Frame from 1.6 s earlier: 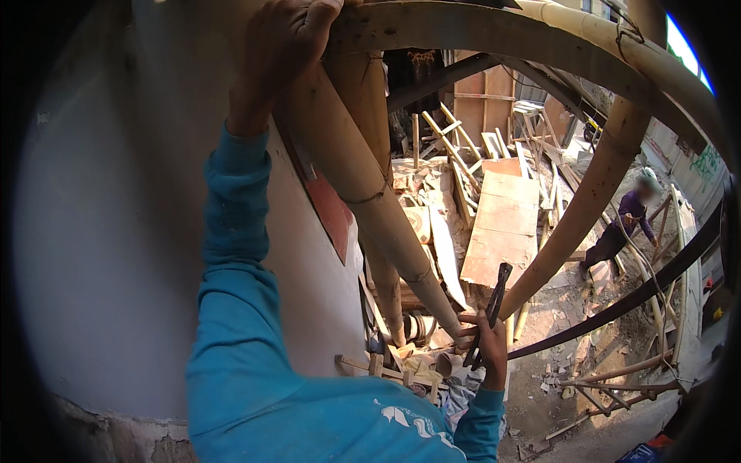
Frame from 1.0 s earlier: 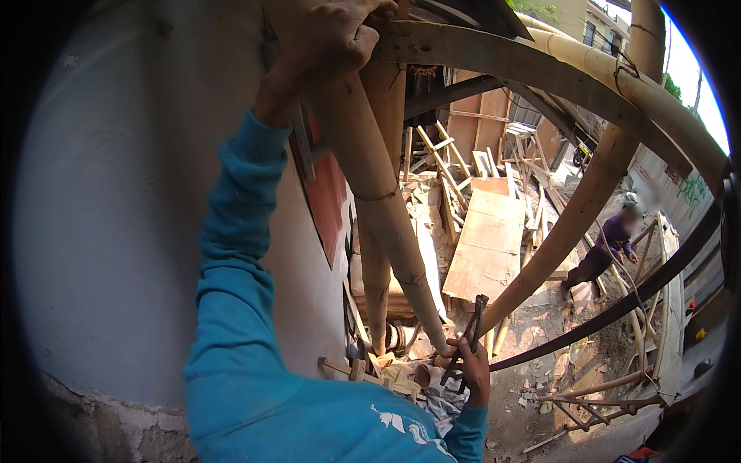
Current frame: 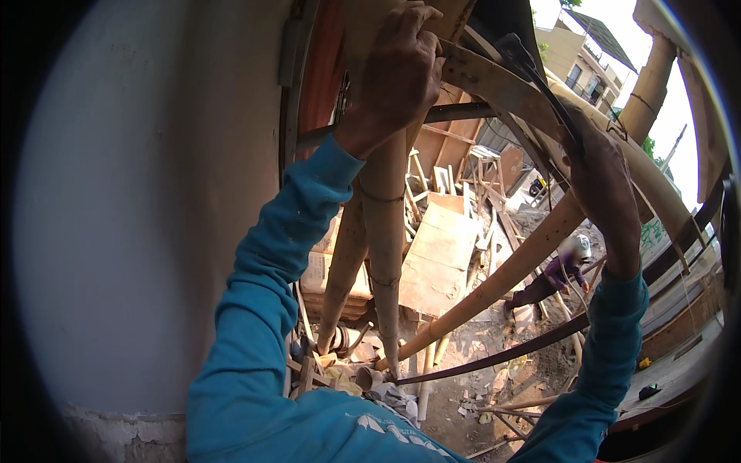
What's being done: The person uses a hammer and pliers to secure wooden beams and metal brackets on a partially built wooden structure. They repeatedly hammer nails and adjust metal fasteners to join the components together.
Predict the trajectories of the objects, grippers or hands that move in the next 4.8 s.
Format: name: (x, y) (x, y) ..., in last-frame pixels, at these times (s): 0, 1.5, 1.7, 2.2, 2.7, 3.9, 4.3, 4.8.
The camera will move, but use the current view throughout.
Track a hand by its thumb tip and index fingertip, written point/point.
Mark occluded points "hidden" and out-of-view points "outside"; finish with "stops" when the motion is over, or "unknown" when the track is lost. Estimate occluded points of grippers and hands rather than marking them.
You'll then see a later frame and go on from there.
black steel pincer pliers: (549, 95) hidden hidden (517, 52) (512, 45) (406, 127) (395, 113) (392, 112)
left hand: (441, 60)/(435, 45) (477, 73)/(443, 24) (480, 67)/(442, 9) (458, 65)/(450, 17) (457, 60)/(470, 26) (421, 40)/(453, 43) (423, 50)/(461, 47) (413, 72)/(455, 43)

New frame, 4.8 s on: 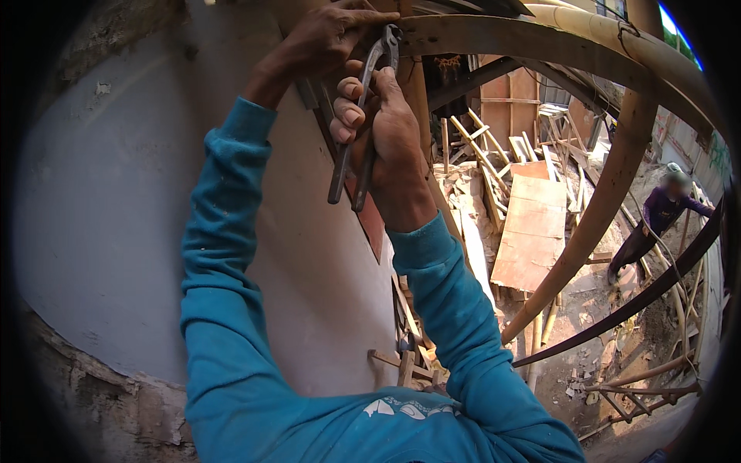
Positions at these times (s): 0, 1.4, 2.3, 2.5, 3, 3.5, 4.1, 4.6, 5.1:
black steel pincer pliers: (369, 104) (416, 90) (428, 73) (405, 90) (401, 96) (372, 119) (467, 63) (449, 99) (465, 206)
left hand: (377, 60)/(402, 14) (416, 30)/(435, 49) (415, 24)/(451, 45) (409, 29)/(443, 51) (388, 46)/(428, 78) (374, 49)/(380, 20) (374, 53)/(380, 21) (378, 51)/(379, 20) (394, 59)/(403, 8)
right hand: (392, 70)/(352, 64) (412, 112)/(410, 127) (441, 98)/(456, 124) (410, 113)/(417, 135) (392, 115)/(387, 125) (360, 158)/(366, 126) (461, 128)/(464, 111) (459, 139)/(463, 133) (463, 241)/(466, 234)

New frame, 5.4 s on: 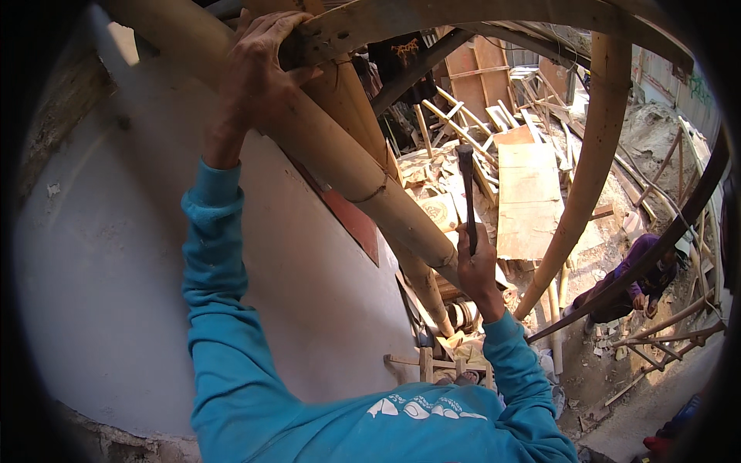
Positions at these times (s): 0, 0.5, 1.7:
black steel pincer pliers: (469, 197) (501, 220) (643, 296)
left hand: (309, 62)/(309, 14) outside outside
right hand: (459, 232)/(459, 229) (484, 254)/(481, 252) (625, 292)/(624, 282)

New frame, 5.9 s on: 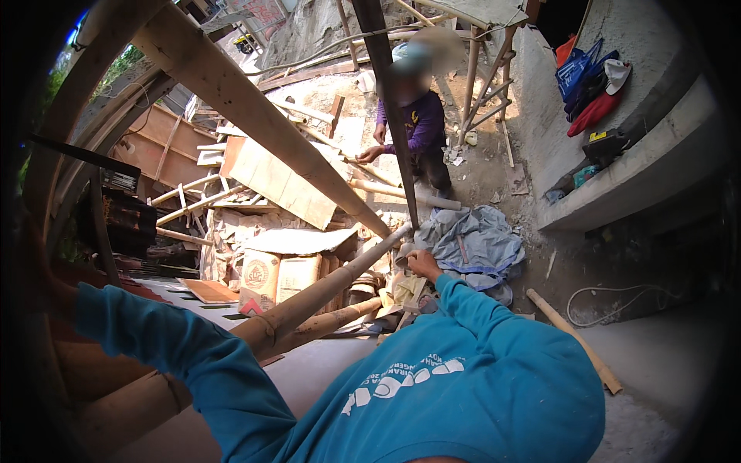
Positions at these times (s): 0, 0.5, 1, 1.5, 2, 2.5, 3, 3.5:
right hand: (409, 257)/(405, 259) (412, 257)/(408, 259) (411, 255)/(408, 252) (413, 259)/(408, 259) (416, 259)/(412, 256) (421, 259)/(418, 260) (423, 258)/(421, 261) (422, 265)/(419, 266)

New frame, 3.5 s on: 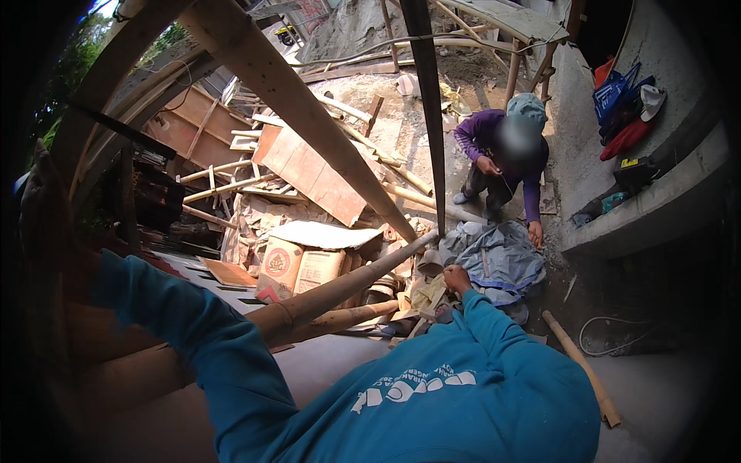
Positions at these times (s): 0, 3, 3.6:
thin tie wire: (506, 183) (482, 145) (343, 2)
right hand: (445, 272)/(442, 273) (488, 152)/(484, 152) (376, 38)/(369, 26)

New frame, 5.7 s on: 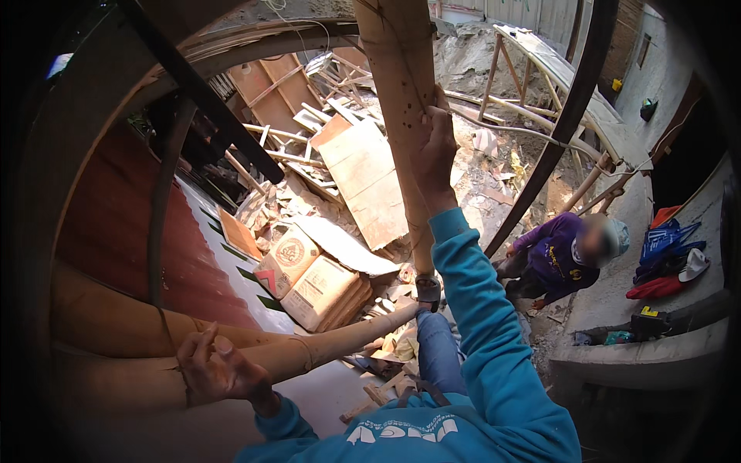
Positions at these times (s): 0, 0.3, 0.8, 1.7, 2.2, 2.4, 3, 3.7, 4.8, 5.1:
thin tie wire: (417, 93) (433, 77) (407, 60) (354, 30) hidden hidden hidden hidden (385, 39) (411, 29)
left hand: (220, 340)/(210, 325) (221, 321)/(214, 309) (208, 295)/(205, 287) (324, 6)/outside outside outside outside (292, 15)/(292, 25) outside outside/(389, 2)
right hand: (427, 117)/(426, 110) (457, 116)/(454, 111) outside outside outside outside outside outside outside outside

